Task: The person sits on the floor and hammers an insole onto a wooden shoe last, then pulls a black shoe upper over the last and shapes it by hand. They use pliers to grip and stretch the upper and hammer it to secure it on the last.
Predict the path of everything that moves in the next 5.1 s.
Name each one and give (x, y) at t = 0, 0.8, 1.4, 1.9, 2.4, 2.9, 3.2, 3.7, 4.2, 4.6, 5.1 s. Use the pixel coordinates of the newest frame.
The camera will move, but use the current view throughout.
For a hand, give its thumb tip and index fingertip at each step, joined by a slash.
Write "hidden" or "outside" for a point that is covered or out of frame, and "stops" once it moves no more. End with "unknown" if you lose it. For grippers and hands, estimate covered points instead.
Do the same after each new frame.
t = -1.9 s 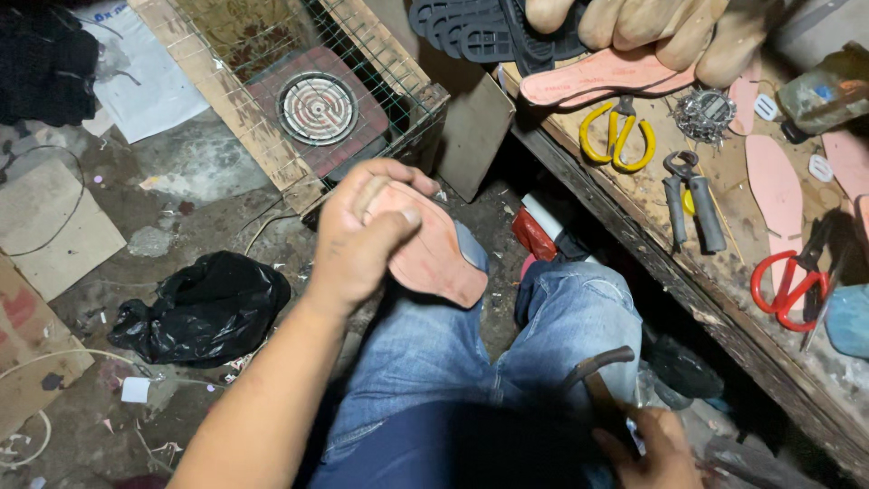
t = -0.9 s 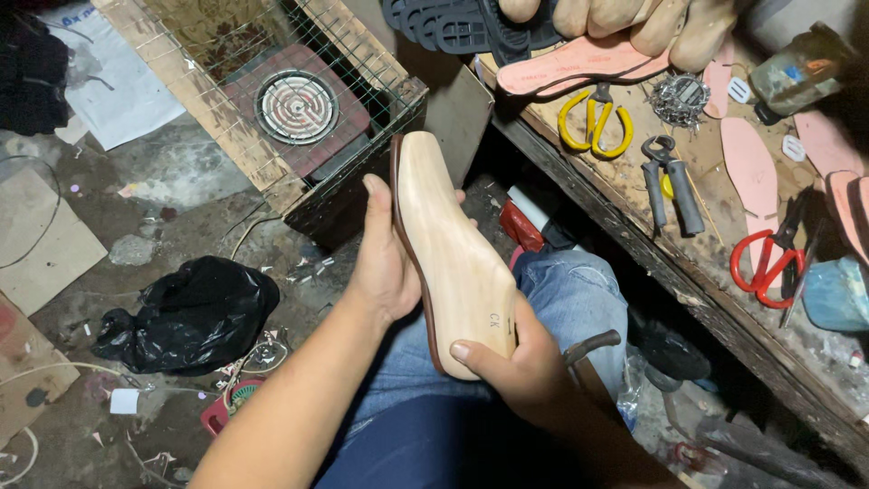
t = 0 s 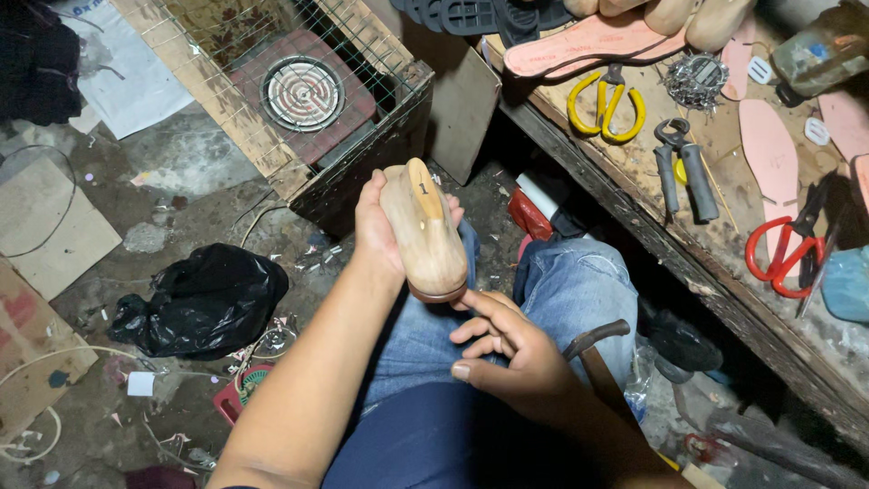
wooden shoe last with pink insole: (424, 231) (441, 270) (425, 281) (428, 282) (454, 325) (458, 320) (460, 320) (469, 336) (522, 265) (537, 254) (541, 252)
left hand: (374, 169)/(435, 177) (432, 244)/(454, 195) (433, 248)/(433, 201) (433, 250)/(438, 208) (491, 326)/(498, 288) (494, 326)/(505, 283) (499, 324)/(506, 284) (485, 365)/(526, 302) (540, 293)/(580, 248) (580, 307)/(598, 276) (574, 303)/(592, 271)
right hand: (462, 375)/(458, 297) (446, 391)/(476, 283) (434, 403)/(466, 283) (433, 400)/(466, 285) (503, 321)/(506, 266) (506, 327)/(511, 276) (507, 324)/(512, 276) (544, 351)/(547, 319) (585, 316)/(596, 294) (598, 313)/(609, 295) (666, 244)/(680, 239)

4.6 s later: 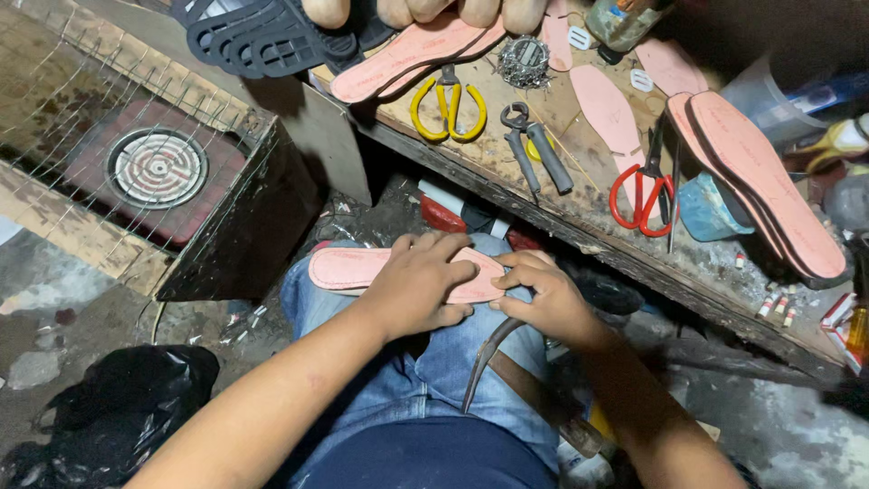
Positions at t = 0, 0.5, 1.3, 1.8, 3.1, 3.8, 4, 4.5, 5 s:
wooden-handled hammer: (520, 380) (520, 380) (520, 380) (520, 380) (520, 380) (520, 380) (520, 380) (510, 373) (551, 335)
grey-handled pincers: (531, 148) (531, 148) (609, 170) stops
left hand: (466, 315)/(473, 275) (461, 311)/(467, 270) (457, 309)/(461, 271) (465, 301)/(471, 261) (463, 300)/(463, 269) (465, 301)/(461, 265) (465, 290)/(468, 265) (472, 281)/(466, 279) (474, 276)/(469, 273)
right hand: (497, 309)/(500, 287) (534, 214)/(545, 204) (635, 192)/(644, 193) (544, 152)/(548, 145) (511, 268)/(504, 257) (481, 279)/(485, 267) (484, 281)/(481, 272) (493, 329)/(502, 304) (547, 368)/(535, 373)

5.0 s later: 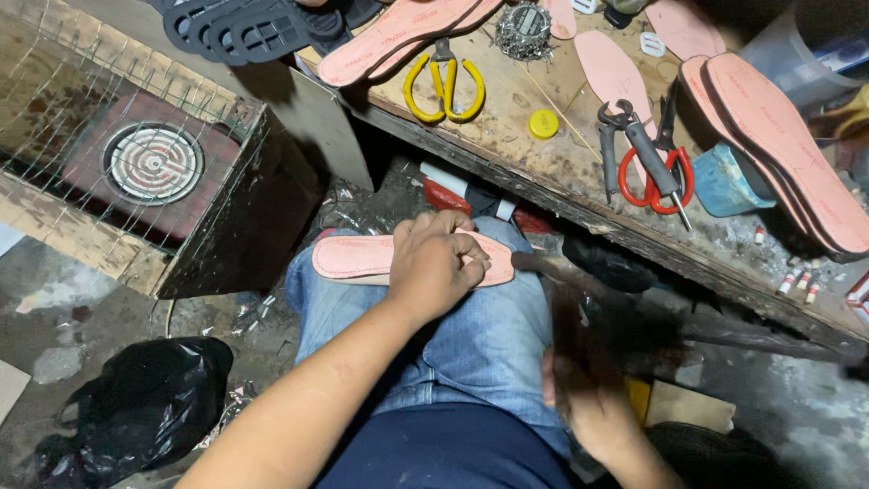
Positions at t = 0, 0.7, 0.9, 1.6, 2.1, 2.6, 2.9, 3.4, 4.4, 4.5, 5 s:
wooden shoe last with pink insole: (411, 259) (411, 259) (412, 260) (413, 258) (411, 255) (413, 250) (400, 256) (366, 345) (360, 328) (324, 318) outside
wooden-handled hammer: (568, 326) (549, 311) (544, 307) (570, 313) (531, 306) (577, 202) (582, 165) (571, 188) stops
left hand: (482, 267)/(477, 264) (480, 266)/(475, 264) (483, 268)/(476, 269) (483, 294)/(476, 246) (479, 289)/(472, 246) (457, 295)/(474, 234) (437, 289)/(446, 241) (373, 347)/(380, 296) (249, 400)/(289, 341) (198, 403)/(247, 347) outside
right hand: (563, 362)/(550, 367) (536, 336)/(531, 339) (536, 335)/(533, 338) (547, 340)/(536, 349) (524, 340)/(523, 349) (572, 252)/(602, 209) (573, 213)/(604, 170) (507, 254)/(533, 210) (452, 283)/(459, 249) (442, 299)/(448, 254) (476, 274)/(483, 255)

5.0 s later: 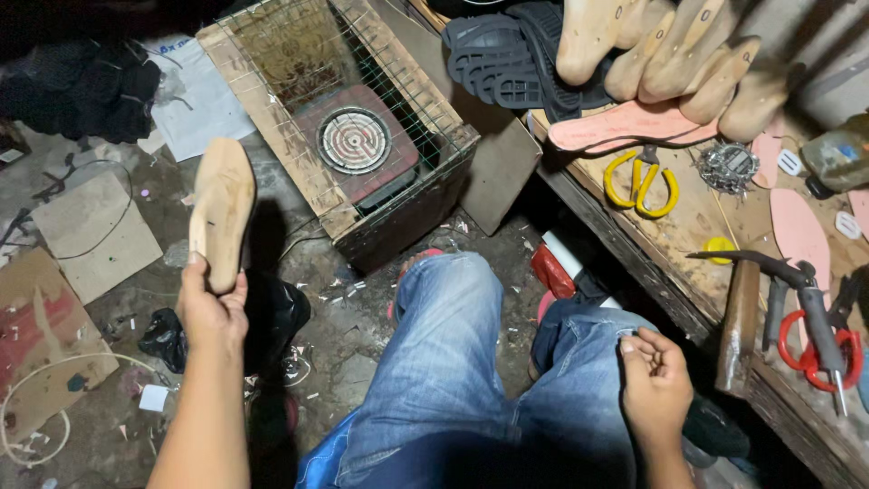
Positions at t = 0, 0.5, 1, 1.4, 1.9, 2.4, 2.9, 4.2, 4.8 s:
wooden shoe last with pink insole: (221, 211) (318, 175) (342, 159) (339, 162) (331, 158) (236, 239) (357, 284) (473, 350) (480, 357)
left hand: (191, 249)/(201, 244) (278, 178)/(287, 177) (321, 146)/(336, 149) (315, 154)/(324, 154) (300, 152)/(319, 150) (217, 264)/(228, 247) (358, 335)/(379, 318) (470, 408)/(481, 375) (479, 393)/(487, 373)
right hand: (629, 348)/(641, 334) (616, 328)/(631, 316) (601, 326)/(613, 314) (574, 344)/(591, 334) (572, 348)/(588, 338) (580, 415)/(598, 401) outside outside outside

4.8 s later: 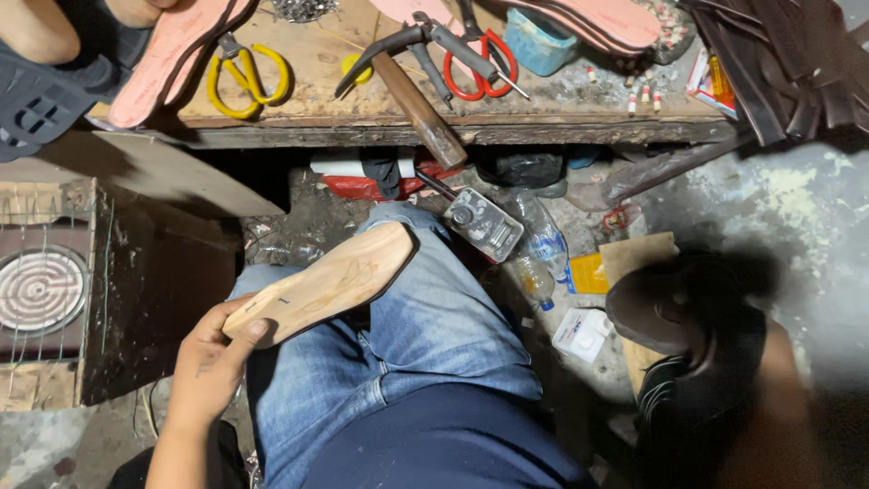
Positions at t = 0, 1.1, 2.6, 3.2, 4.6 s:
wooden shoe last with pink insole: (323, 285) (304, 292) (304, 292) (311, 281) (308, 281)
black shoe upper with brown lining: (682, 304) (314, 310) (369, 249) (724, 245) (566, 272)
left hand: (264, 323)/(263, 301) (240, 451)/(227, 333) (256, 331)/(265, 294) (284, 326)/(238, 292) (294, 315)/(245, 279)
right hand: (726, 316)/(724, 311) (343, 230)/(322, 204) (371, 344)/(357, 310) (748, 284)/(767, 286) (589, 271)/(597, 245)

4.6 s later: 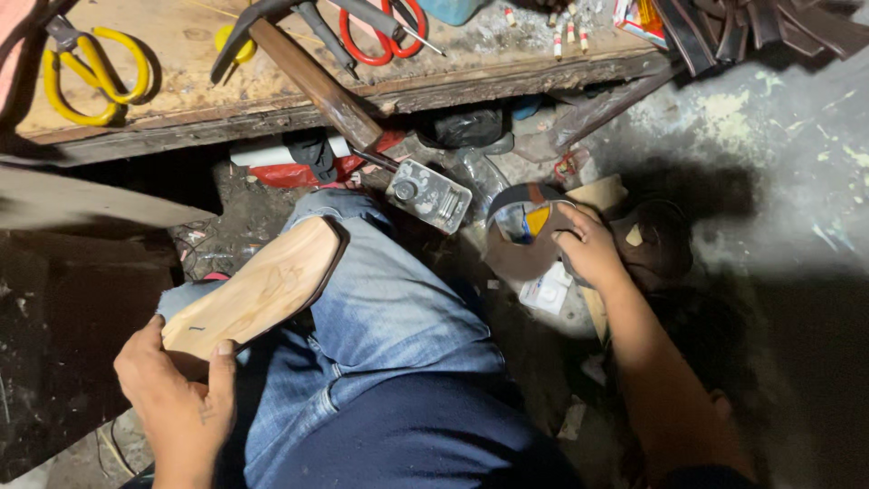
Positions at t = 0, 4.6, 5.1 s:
wooden shoe last with pink insole: (255, 292) (278, 280) (270, 283)
black shoe upper with brown lining: (530, 234) (573, 256) (573, 256)
left hand: (229, 347)/(155, 321) (201, 341)/(120, 312) (192, 347)/(110, 320)

